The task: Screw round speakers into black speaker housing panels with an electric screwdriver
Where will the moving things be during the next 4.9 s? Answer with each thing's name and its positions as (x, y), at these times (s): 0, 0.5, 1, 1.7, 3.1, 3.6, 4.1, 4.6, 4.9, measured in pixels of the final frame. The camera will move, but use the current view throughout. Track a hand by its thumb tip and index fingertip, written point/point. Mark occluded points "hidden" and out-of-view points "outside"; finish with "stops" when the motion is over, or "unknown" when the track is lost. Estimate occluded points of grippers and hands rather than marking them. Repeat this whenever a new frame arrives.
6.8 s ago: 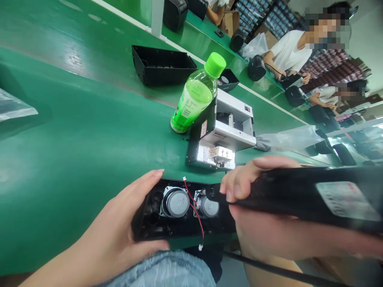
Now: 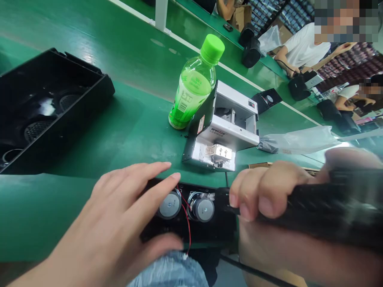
black electric screwdriver: hidden (263, 184) (253, 184) (288, 195) hidden (364, 126) hidden (270, 271) (256, 275)
left hand: (178, 228)/(177, 179) (162, 241)/(156, 180) (163, 239)/(157, 178) (163, 236)/(157, 177) (159, 233)/(154, 177) (160, 231)/(153, 176) (160, 232)/(158, 179) (163, 240)/(160, 179) (163, 243)/(160, 179)

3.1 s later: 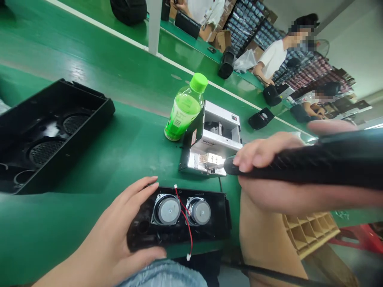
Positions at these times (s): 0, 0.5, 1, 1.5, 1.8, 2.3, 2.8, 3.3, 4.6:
black electric screwdriver: hidden (296, 140) (290, 275) (252, 246) (243, 251) outside (343, 240) (303, 136) (311, 138)
black housing panel with two round speakers: (181, 217) (181, 217) (181, 221) (179, 221) (178, 222) (179, 225) (184, 221) (185, 216) (185, 217)
left hand: (162, 240)/(156, 186) (163, 238)/(155, 186) (163, 239)/(160, 188) (167, 246)/(161, 188) (167, 248)/(162, 188) (167, 251)/(161, 190) (155, 224)/(162, 210) (168, 215)/(173, 211) (164, 221)/(170, 216)

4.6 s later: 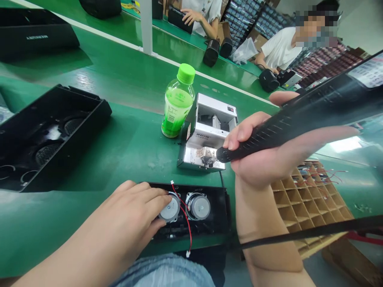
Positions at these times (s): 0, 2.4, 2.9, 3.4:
black electric screwdriver: (302, 118) (268, 156) (258, 182) hidden
right hand: (357, 111)/(269, 99) (293, 162)/(235, 147) (241, 169)/(214, 167) unknown

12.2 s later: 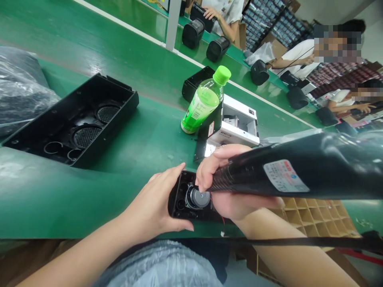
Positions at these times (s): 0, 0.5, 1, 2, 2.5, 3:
black electric screwdriver: (281, 171) (321, 142) (356, 118) (367, 173) (363, 207) hidden
black housing panel with two round speakers: (208, 199) (207, 203) (211, 202) (215, 203) (214, 207) (208, 205)
left hand: (193, 229)/(185, 165) (190, 230)/(185, 167) (187, 223)/(182, 165) (199, 199)/(207, 177) (200, 213)/(207, 222) (191, 237)/(177, 164)

